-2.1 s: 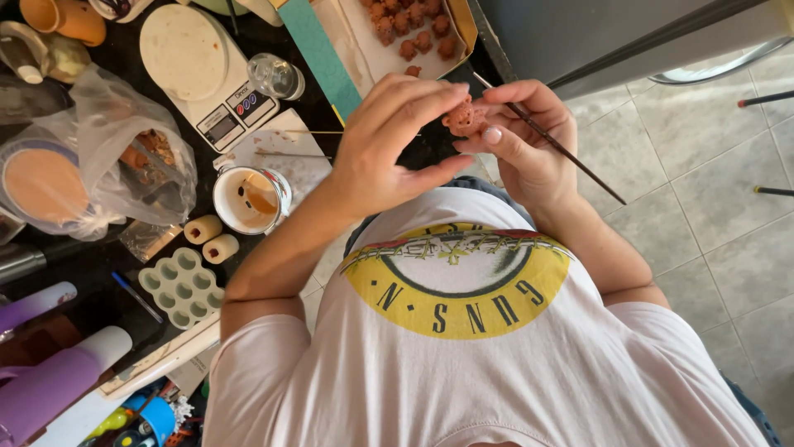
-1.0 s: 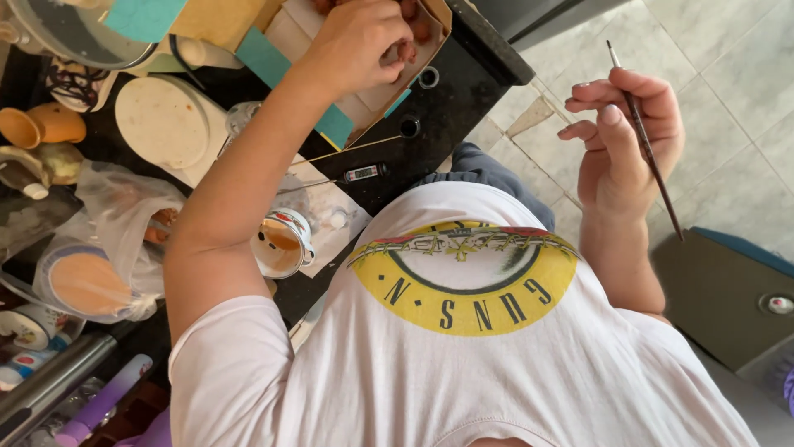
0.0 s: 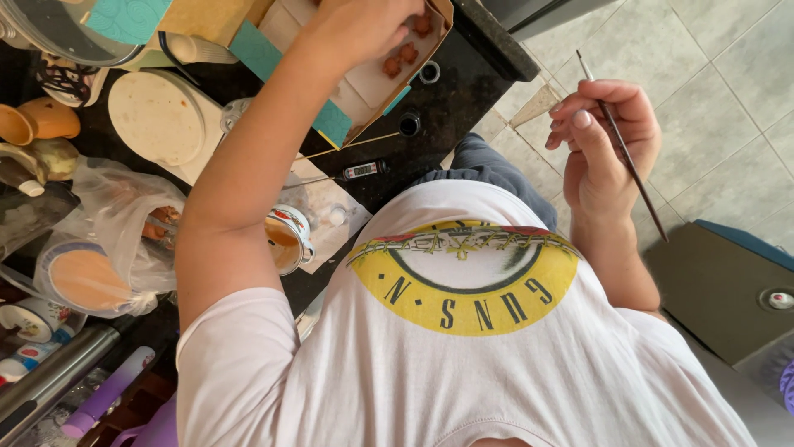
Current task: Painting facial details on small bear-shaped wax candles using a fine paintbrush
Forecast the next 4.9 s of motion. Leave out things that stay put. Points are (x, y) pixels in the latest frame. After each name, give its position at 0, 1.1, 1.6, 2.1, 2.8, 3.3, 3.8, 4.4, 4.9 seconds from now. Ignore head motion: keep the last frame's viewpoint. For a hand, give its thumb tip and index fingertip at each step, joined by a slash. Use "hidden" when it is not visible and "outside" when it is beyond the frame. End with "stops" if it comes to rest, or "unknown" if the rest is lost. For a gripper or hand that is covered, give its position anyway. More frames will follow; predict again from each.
fine dark-handled paintbrush: (623, 147) (608, 69) (495, 107) (491, 100) (492, 96) (561, 120) outside outside outside
brown bear-shaped wax candle: hidden (345, 105) (399, 223) (406, 223) (398, 218) (365, 261) (327, 416) (318, 443) outside
left hand: (394, 27)/(399, 20) (350, 114)/(343, 90) (390, 226)/(399, 198) (412, 242)/(407, 201) (410, 239)/(399, 195) (401, 290)/(352, 235) (382, 419)/(279, 425) (375, 446)/outside outside
right hand: (577, 112)/(584, 93) (529, 96)/(512, 92) (455, 94)/(448, 90) (461, 90)/(457, 88) (461, 85)/(456, 83) (509, 85)/(521, 88) outside outside outside

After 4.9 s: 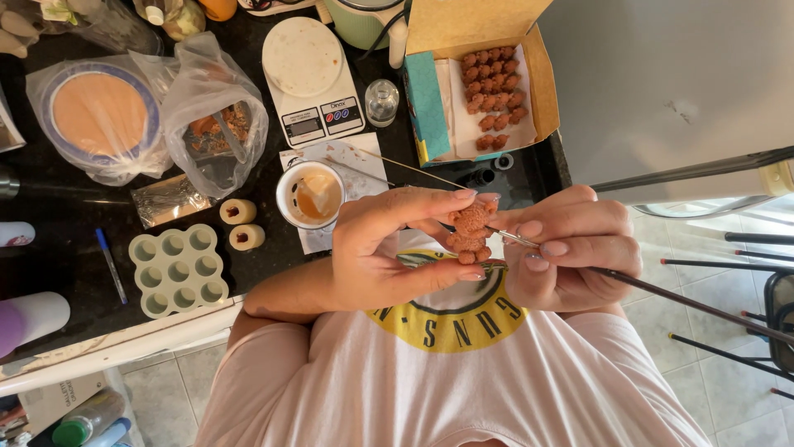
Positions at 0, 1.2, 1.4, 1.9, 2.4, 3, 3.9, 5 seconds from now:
right hand: (540, 249)/(553, 251) (544, 251)/(554, 251) (545, 249)/(554, 250) (557, 255)/(567, 257) (539, 255)/(549, 253) (542, 257)/(549, 255) stops

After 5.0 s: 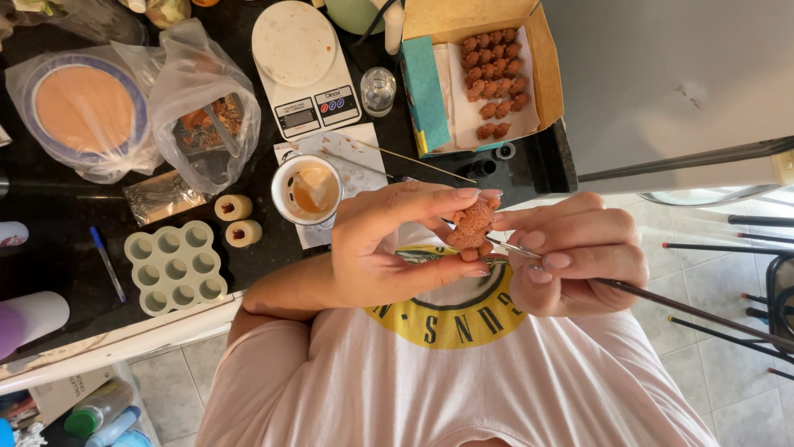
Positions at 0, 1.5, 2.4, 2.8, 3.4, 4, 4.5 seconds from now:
fine dark-handled paintbrush: (643, 293) (558, 212) (540, 207) (586, 221) (631, 195) (595, 204) (597, 206)
brown bear-shaped wax candle: (473, 227) (490, 193) (485, 197) (486, 206) (462, 246) (452, 243) (452, 241)
left hand: (484, 271)/(467, 195) (491, 224)/(492, 168) (484, 228)/(487, 176) (484, 239)/(491, 181) (456, 282)/(471, 219) (447, 283)/(461, 215) (447, 282)/(461, 214)
right hand: (545, 263)/(554, 261) (531, 186)/(531, 183) (516, 180)/(516, 177) (555, 194)/(555, 194) (536, 227)/(561, 214) (499, 229)/(525, 226) (498, 230)/(526, 225)

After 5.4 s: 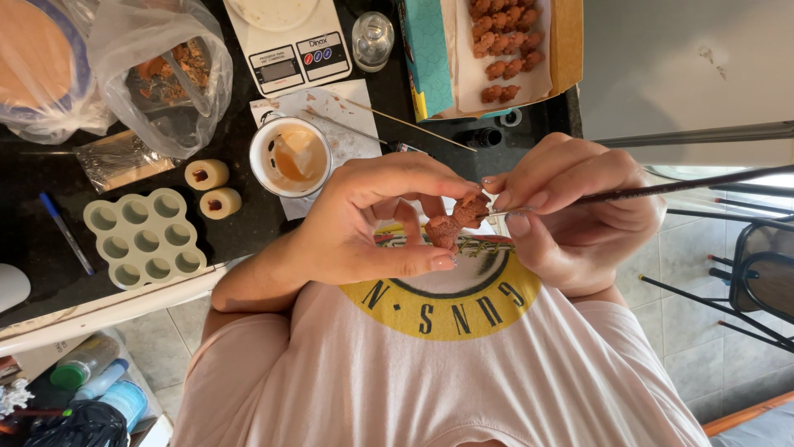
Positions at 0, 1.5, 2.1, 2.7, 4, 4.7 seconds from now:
fine dark-handled paintbrush: (639, 191) (642, 199) (647, 198) (644, 233) (684, 226) (616, 173)
brown bear-shaped wax candle: (457, 220) (459, 221) (459, 222) (463, 222) (538, 93) (547, 130)
left hand: (449, 264)/(470, 190) (450, 266)/(470, 192) (450, 265)/(472, 192) (448, 267)/(464, 189) (536, 128)/(539, 71) (546, 150)/(570, 92)
right hand: (513, 210)/(545, 207) (514, 215)/(546, 213) (531, 218)/(559, 211) (525, 226)/(557, 227) (643, 174)/(643, 168) (554, 152)/(561, 119)

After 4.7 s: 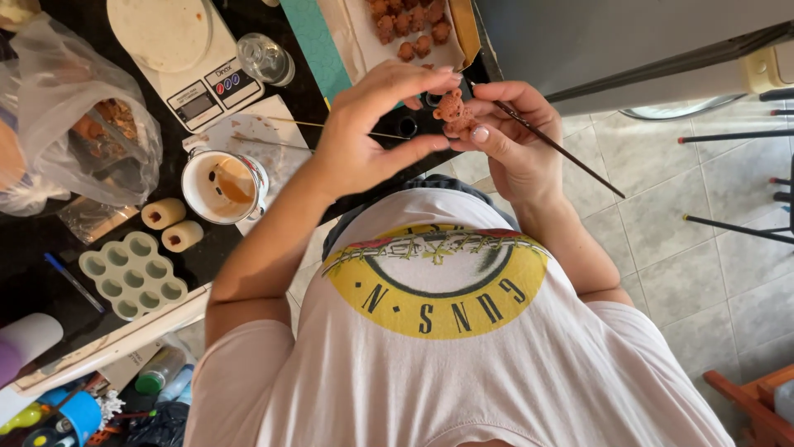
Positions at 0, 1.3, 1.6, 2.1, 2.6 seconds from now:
fine dark-handled paintbrush: (548, 139) (607, 150) (600, 151) (472, 113) (489, 113)
brown bear-shaped wax candle: (454, 114) (445, 49) (446, 46) (455, 35) hidden
small round paint pot lid: (433, 98) (433, 98) (433, 98) (433, 98) (463, 96)
left hand: (452, 139)/(449, 77) (429, 44)/(441, 45) (435, 51)/(443, 39) (376, 114)/(383, 113) (412, 146)/(400, 122)
right hand: (474, 133)/(479, 93) (561, 115)/(563, 97) (556, 117)/(556, 100) (445, 99)/(464, 99) (453, 108)/(475, 108)

